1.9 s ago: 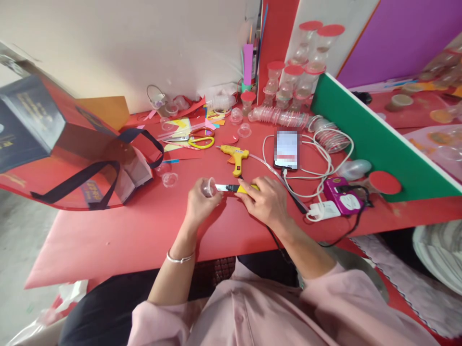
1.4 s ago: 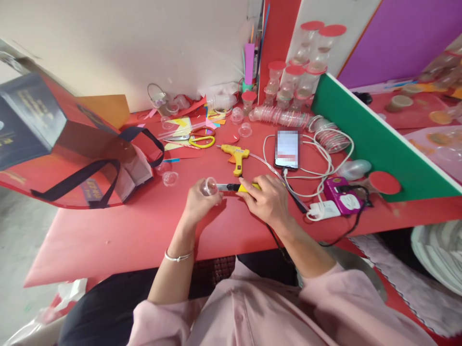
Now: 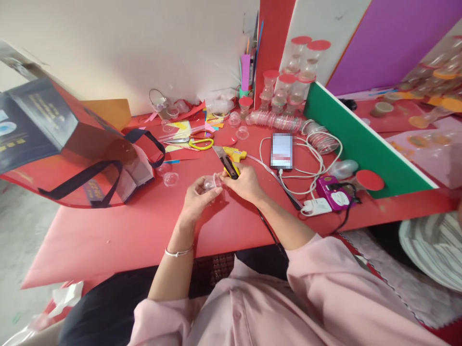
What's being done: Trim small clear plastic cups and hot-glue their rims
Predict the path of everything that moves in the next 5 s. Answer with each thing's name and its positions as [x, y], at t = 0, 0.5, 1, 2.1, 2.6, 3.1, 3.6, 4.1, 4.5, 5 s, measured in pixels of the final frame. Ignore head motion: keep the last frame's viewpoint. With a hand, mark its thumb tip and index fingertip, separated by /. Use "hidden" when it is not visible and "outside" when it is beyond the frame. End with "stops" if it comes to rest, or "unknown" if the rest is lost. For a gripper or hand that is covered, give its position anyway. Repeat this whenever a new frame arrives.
small clear plastic cup: [211, 183] [215, 187] [212, 181] [215, 183] [220, 185] [218, 181] [214, 180] [217, 183] stops
left hand: [221, 188]/[218, 180] [229, 194]/[219, 184] [224, 188]/[213, 176] [226, 192]/[218, 180] [233, 194]/[219, 182] [223, 183]/[219, 177] [220, 184]/[213, 175] [227, 189]/[217, 176] [228, 191]/[217, 177] [230, 191]/[218, 177]

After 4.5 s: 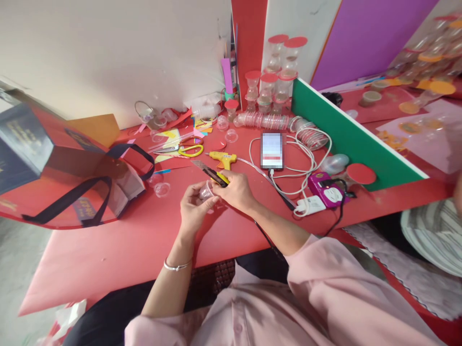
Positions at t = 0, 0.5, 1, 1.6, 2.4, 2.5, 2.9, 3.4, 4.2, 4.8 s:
small clear plastic cup: [207, 191] [205, 191] [204, 191] [208, 193] [202, 189] [200, 188] [198, 188] [199, 188] [207, 191] [209, 193]
yellow and black utility knife: [215, 176] [219, 170] [218, 170] [215, 175] [216, 173] [219, 171] [222, 167] [220, 169] [215, 177] [215, 176]
left hand: [216, 199]/[206, 185] [219, 199]/[206, 185] [218, 197]/[205, 185] [221, 199]/[208, 185] [213, 195]/[201, 182] [211, 194]/[199, 182] [208, 194]/[197, 182] [208, 194]/[196, 182] [219, 199]/[207, 185] [222, 199]/[209, 185]

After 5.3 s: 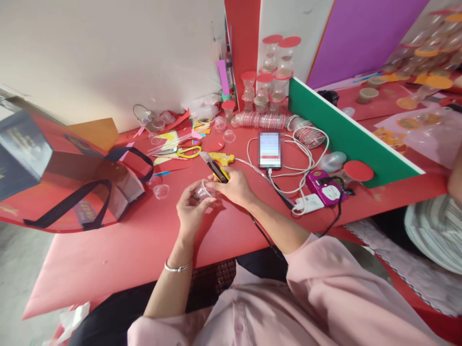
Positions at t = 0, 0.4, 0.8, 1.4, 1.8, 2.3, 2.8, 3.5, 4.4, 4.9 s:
small clear plastic cup: [204, 190] [203, 191] [204, 192] [207, 193] [203, 190] [192, 188] [187, 187] [196, 191] [195, 188] [191, 187]
yellow and black utility knife: [217, 170] [220, 170] [221, 169] [213, 178] [217, 174] [222, 169] [221, 167] [217, 171] [217, 173] [219, 175]
left hand: [214, 199]/[201, 183] [214, 200]/[202, 184] [216, 200]/[203, 184] [219, 200]/[206, 185] [214, 198]/[201, 183] [200, 193]/[190, 181] [186, 191]/[184, 181] [191, 191]/[198, 182] [187, 189]/[193, 180] [188, 193]/[188, 184]
right hand: [207, 183]/[213, 180] [208, 184]/[215, 182] [209, 185]/[214, 181] [212, 184]/[215, 186] [213, 182]/[215, 182] [210, 180]/[213, 175] [212, 182]/[213, 172] [207, 183]/[210, 178] [209, 173]/[210, 181] [220, 178]/[213, 172]

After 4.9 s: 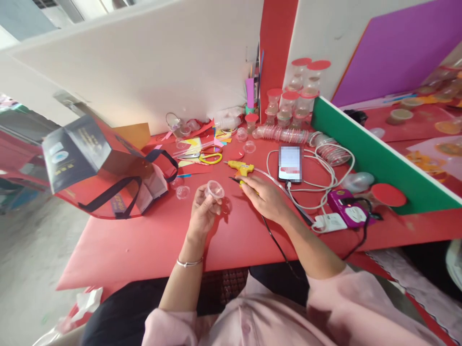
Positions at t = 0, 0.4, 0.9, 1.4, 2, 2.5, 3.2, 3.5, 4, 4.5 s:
small clear plastic cup: [214, 190] [214, 190] [218, 194] [219, 195] [220, 195] [220, 194] [222, 196] [221, 196] [221, 196] [218, 193]
yellow and black utility knife: [241, 182] [242, 191] [245, 192] [246, 193] [247, 192] [246, 197] [248, 195] [247, 199] [247, 199] [252, 192]
left hand: [211, 195]/[211, 186] [213, 196]/[210, 186] [220, 198]/[217, 191] [222, 198]/[220, 192] [221, 197]/[221, 193] [220, 195]/[220, 186] [221, 197]/[221, 186] [221, 197]/[220, 187] [222, 199]/[219, 187] [220, 194]/[215, 182]
right hand: [242, 184]/[235, 178] [251, 196]/[239, 187] [255, 196]/[240, 188] [257, 196]/[240, 187] [258, 196]/[241, 187] [252, 199]/[247, 193] [254, 197]/[251, 195] [253, 199]/[250, 199] [253, 199]/[249, 199] [257, 195]/[253, 190]

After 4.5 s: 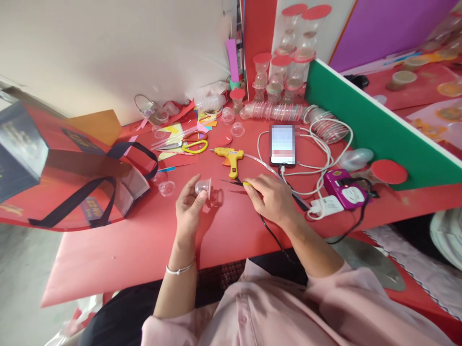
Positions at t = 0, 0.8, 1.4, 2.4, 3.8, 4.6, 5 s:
small clear plastic cup: [204, 188] [205, 187] [204, 190] [203, 188] [201, 190] [216, 198] [211, 196]
yellow and black utility knife: [242, 184] [246, 183] [228, 190] [230, 185] [236, 182] [235, 179] [233, 179]
left hand: [206, 191]/[199, 177] [203, 193]/[201, 180] [206, 196]/[200, 181] [208, 195]/[196, 182] [204, 197]/[196, 182] [207, 192]/[217, 190] [200, 190]/[210, 195]
right hand: [247, 187]/[244, 181] [243, 189]/[241, 174] [230, 194]/[223, 181] [237, 188]/[231, 176] [241, 186]/[235, 174] [227, 186]/[220, 169] [227, 183]/[223, 163]

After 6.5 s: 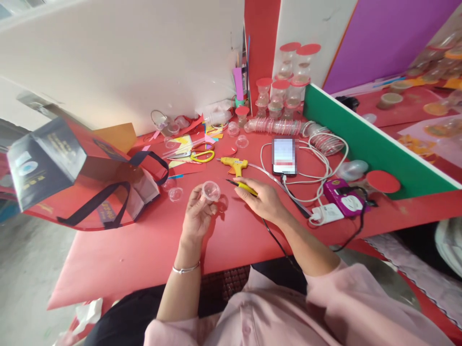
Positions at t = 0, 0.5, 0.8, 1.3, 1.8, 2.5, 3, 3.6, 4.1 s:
left hand: [207, 196]/[205, 187] [209, 197]/[207, 185] [211, 198]/[208, 184] [212, 197]/[206, 184] [217, 199]/[210, 186] [217, 200]/[211, 188] [216, 199]/[212, 189] [215, 198]/[214, 193] [217, 197]/[212, 186]
right hand: [237, 189]/[234, 179] [243, 195]/[239, 187] [253, 194]/[244, 186] [245, 197]/[243, 188] stops

